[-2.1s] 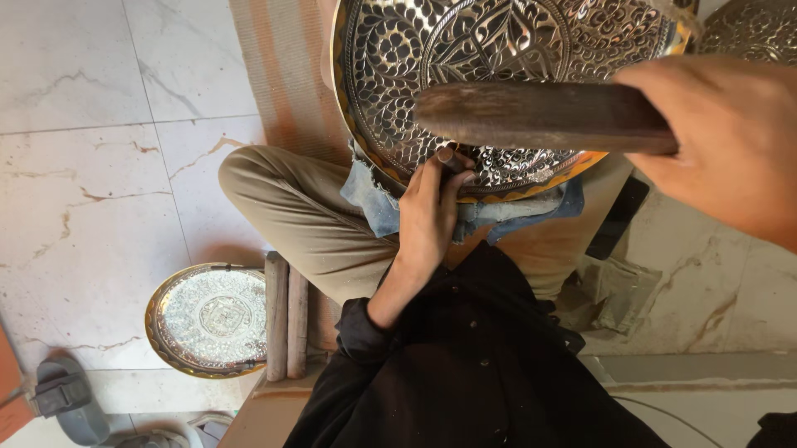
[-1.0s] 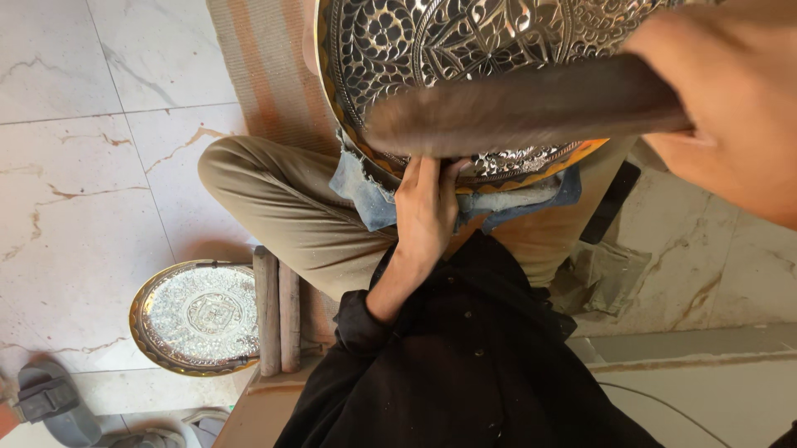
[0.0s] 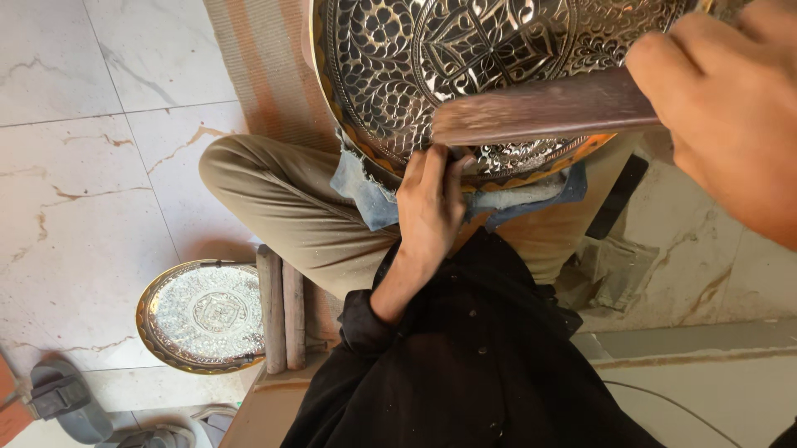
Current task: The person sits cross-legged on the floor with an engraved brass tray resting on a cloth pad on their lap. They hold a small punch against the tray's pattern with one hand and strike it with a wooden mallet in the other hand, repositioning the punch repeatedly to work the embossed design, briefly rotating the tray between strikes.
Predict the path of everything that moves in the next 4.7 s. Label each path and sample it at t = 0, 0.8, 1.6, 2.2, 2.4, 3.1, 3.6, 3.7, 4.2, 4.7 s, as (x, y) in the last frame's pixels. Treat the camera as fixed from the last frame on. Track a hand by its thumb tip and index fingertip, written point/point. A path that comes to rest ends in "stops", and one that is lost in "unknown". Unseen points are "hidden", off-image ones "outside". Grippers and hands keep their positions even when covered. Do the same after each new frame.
dark wooden mallet stick: (560, 107) (558, 108) (570, 113) (618, 106) (596, 118) (588, 121) (580, 119) (602, 87) (587, 126) (596, 108)
small metal punch: (456, 156) (455, 155) (455, 147) (474, 138) (473, 137) (471, 135) (470, 133) (470, 132) (465, 133) (460, 135)
left hand: (461, 161)/(453, 146) (459, 162)/(453, 144) (466, 161)/(453, 139) (473, 154)/(471, 129) (476, 153)/(468, 132) (472, 149)/(465, 123) (471, 148)/(466, 129) (471, 149)/(464, 127) (464, 153)/(465, 136) (473, 152)/(469, 130)
right hand: (667, 112)/(651, 74) (675, 103)/(647, 73) (672, 117)/(654, 90) (686, 124)/(687, 93) (675, 129)/(679, 101) (681, 158)/(702, 128) (671, 141)/(691, 101) (665, 133)/(703, 105) (689, 154)/(699, 123) (679, 141)/(687, 106)

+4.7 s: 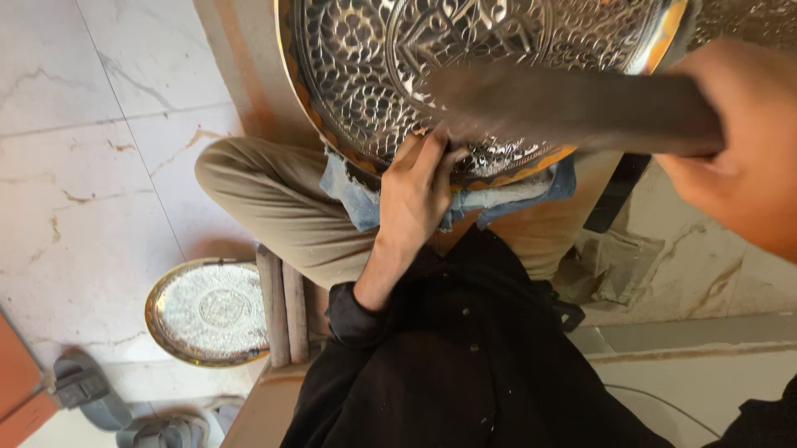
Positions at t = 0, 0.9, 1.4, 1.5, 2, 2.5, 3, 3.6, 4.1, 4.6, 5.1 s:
dark wooden mallet stick: (579, 108) (589, 134) (731, 106) (634, 112) (731, 88) (690, 97) (599, 124) (598, 119) (613, 126) (695, 75) (582, 150)
small metal punch: (445, 134) (464, 135) (463, 133) (464, 129) (465, 131) (471, 129) (467, 137) (470, 133) (463, 132) (455, 131) (453, 140)
right hand: (664, 142)/(671, 107) (679, 163)/(687, 147) (678, 163)/(681, 171) (672, 162)/(682, 155) (675, 127)/(678, 126) (689, 149)/(693, 131) (679, 147)/(690, 108) (678, 140)/(674, 106) (685, 155)/(686, 140) (672, 157)/(671, 165) (668, 177)/(674, 161)

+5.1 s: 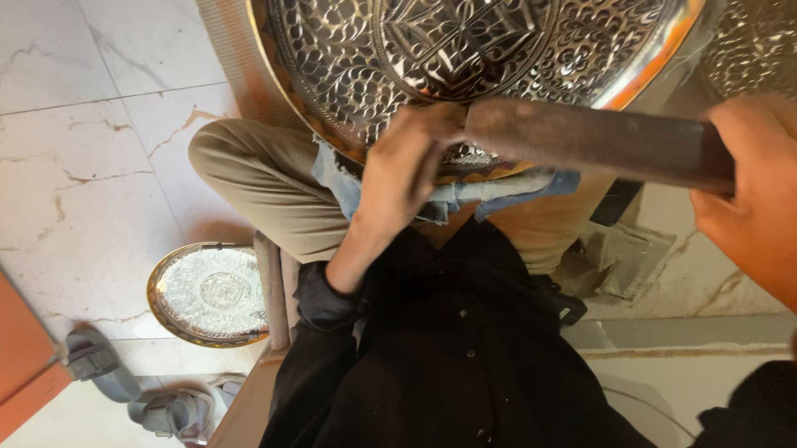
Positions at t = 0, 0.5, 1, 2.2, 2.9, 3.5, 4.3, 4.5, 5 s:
dark wooden mallet stick: (604, 141) (631, 117) (682, 111) (670, 139) (677, 136) (696, 134) (705, 125) (638, 177) (640, 162)
small metal punch: (458, 127) (487, 132) (476, 132) (476, 132) (483, 134) (484, 132) (498, 135) (481, 136) (513, 137)
left hand: (459, 138)/(452, 110) (479, 150)/(489, 120) (453, 153)/(479, 118) (443, 150)/(467, 124) (442, 152)/(477, 125) (436, 155)/(469, 133) (459, 152)/(489, 126) (468, 149)/(490, 136) (464, 153)/(506, 128)
right hand: (700, 174)/(709, 157) (652, 189)/(678, 169) (639, 171)/(633, 144) (691, 187)/(692, 170) (676, 186)/(683, 174) (683, 190)/(698, 178) (668, 193)/(675, 173) (666, 208)/(677, 192) (666, 206)/(681, 198)

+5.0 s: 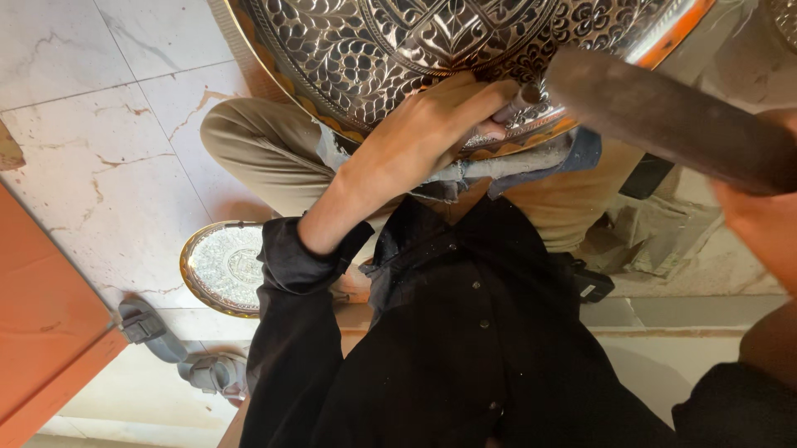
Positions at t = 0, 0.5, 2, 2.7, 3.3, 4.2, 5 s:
dark wooden mallet stick: (679, 122) (657, 132) (735, 128) (660, 132) (683, 114) (727, 81) (772, 43)
small metal punch: (521, 101) (517, 105) (530, 110) (517, 108) (530, 111) (474, 101) (479, 98)
left hand: (468, 122)/(512, 92) (468, 126)/(509, 96) (466, 131)/(511, 106) (469, 130)/(505, 112) (476, 133)/(518, 99) (470, 126)/(466, 89) (478, 122)/(474, 88)
right hand: (707, 172)/(726, 162) (717, 159)/(729, 144) (706, 176)/(707, 184) (728, 166)/(742, 164) (703, 186)/(701, 177) (679, 153)/(684, 134) (715, 112)/(729, 97)

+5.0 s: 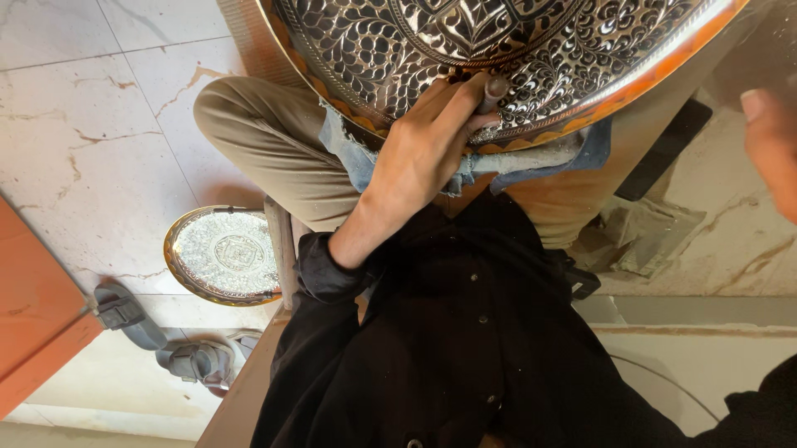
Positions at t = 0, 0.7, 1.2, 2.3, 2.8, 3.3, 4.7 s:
dark wooden mallet stick: (772, 56) (753, 64) (662, 66) (663, 83) (750, 72) (657, 101) (786, 121)
small metal punch: (493, 92) (488, 89) (495, 92) (503, 96) (513, 92) (513, 98) (456, 39)
left hand: (489, 116)/(489, 81) (492, 116)/(490, 77) (488, 120)/(491, 80) (475, 122)/(494, 82) (478, 120)/(500, 80) (467, 118)/(505, 85) (464, 60)/(450, 24)
right hand: (714, 120)/(727, 107) (720, 114)/(733, 101) (724, 113)/(736, 98) (726, 115)/(735, 100) (732, 132)/(740, 119) (735, 144)/(742, 131) (748, 110)/(765, 96)

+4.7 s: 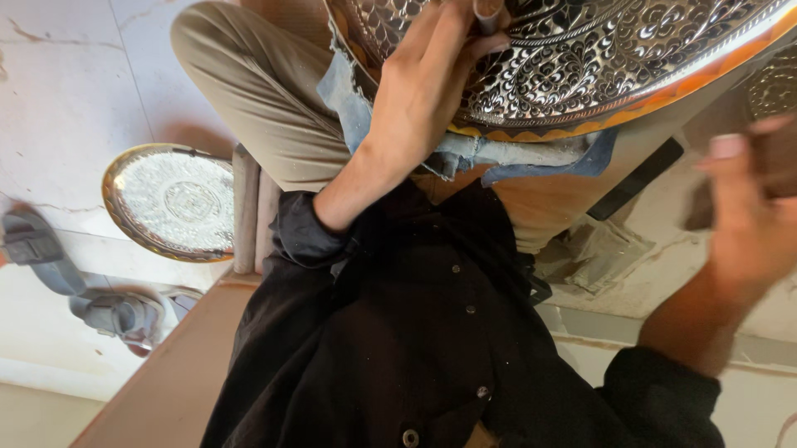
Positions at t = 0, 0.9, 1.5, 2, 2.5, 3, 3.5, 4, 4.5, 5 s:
dark wooden mallet stick: (747, 168) (743, 29) (784, 27) (686, 33) (750, 21) outside outside outside (727, 57) (796, 44)
small metal punch: (488, 12) (518, 11) (523, 9) (502, 34) (519, 8) (511, 15) (533, 10) (547, 17) (539, 22) (552, 18)
left hand: (488, 39)/outside (509, 43)/(501, 8) (518, 39)/outside (506, 42)/(512, 0) (492, 43)/(505, 6) (498, 44)/(497, 10) (523, 50)/outside (519, 48)/outside (514, 45)/outside (520, 45)/(540, 1)
right hand: (719, 152)/(735, 143) (783, 93)/(789, 83) (795, 107)/(796, 94) outside (790, 99)/outside (771, 83)/outside outside outside outside outside

